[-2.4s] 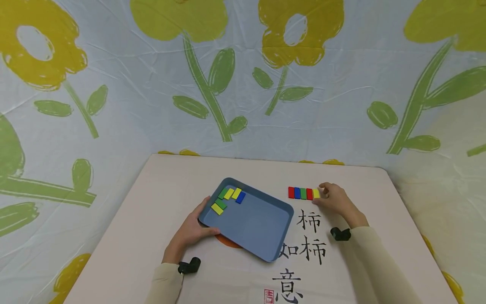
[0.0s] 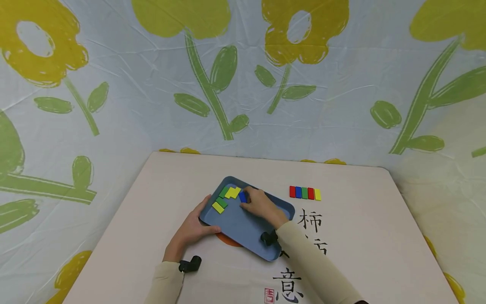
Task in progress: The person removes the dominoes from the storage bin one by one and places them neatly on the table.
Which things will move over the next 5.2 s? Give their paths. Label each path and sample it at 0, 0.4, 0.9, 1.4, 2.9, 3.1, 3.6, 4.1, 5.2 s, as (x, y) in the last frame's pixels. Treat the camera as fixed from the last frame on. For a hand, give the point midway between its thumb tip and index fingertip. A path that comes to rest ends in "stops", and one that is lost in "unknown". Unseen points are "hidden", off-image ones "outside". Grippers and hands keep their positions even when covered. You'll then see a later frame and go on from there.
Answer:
blue domino: (243, 197) (242, 198) (244, 200) (256, 192) (323, 192) (324, 192) stops
right hand: (241, 199) (241, 199) (243, 202) (255, 195) (323, 193) (326, 194) (327, 196) (327, 197) (291, 187)

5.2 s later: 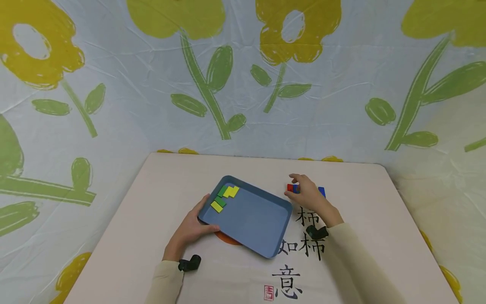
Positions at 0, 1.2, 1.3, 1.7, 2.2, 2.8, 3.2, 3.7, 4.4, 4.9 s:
yellow domino: (234, 192) (236, 193) (236, 193) (235, 192) (236, 193) (260, 184) (285, 179) (315, 181) (331, 192) (330, 193)
right hand: (289, 185) (235, 195) (235, 194) (234, 194) (235, 195) (259, 186) (285, 181) (316, 183) (332, 194) (332, 195)

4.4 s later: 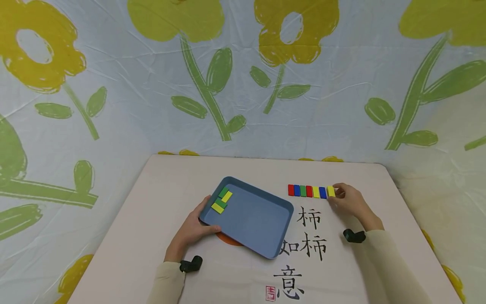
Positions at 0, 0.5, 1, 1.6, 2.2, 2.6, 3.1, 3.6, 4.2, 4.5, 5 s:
right hand: (333, 194) (332, 195) (332, 195) (326, 185) (274, 191) (248, 200) (232, 203) (231, 201) stops

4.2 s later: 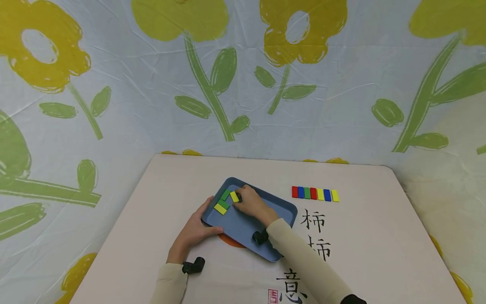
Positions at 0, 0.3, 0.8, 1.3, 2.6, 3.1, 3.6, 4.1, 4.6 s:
yellow domino: (235, 197) (234, 197) (235, 197) (239, 196) (285, 185) (306, 188) (330, 193) (343, 194) (344, 196)
right hand: (233, 199) (233, 198) (233, 199) (238, 199) (285, 187) (306, 190) (330, 194) (345, 197) (346, 199)

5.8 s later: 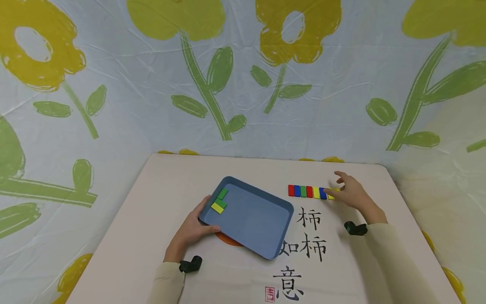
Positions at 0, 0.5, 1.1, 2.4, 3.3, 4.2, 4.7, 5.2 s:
green domino: (222, 194) (222, 194) (222, 194) (222, 194) (227, 193) (233, 195) (248, 196) (272, 197)
right hand: (331, 182) (290, 174) (240, 195) (224, 201) (225, 194) (232, 197) (247, 198) (272, 200)

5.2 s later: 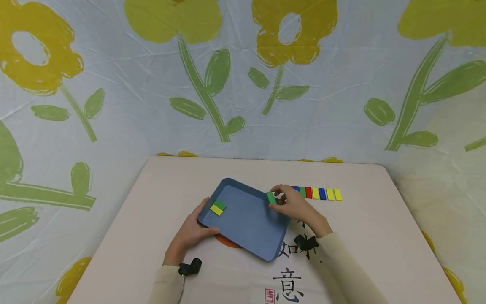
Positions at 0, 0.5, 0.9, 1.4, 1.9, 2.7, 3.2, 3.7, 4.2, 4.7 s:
green domino: (271, 198) (298, 203) (326, 212) (346, 202) (348, 194) stops
right hand: (271, 201) (299, 206) (327, 216) (347, 205) (350, 197) (347, 197) (348, 195) (333, 184) (288, 186) (245, 194)

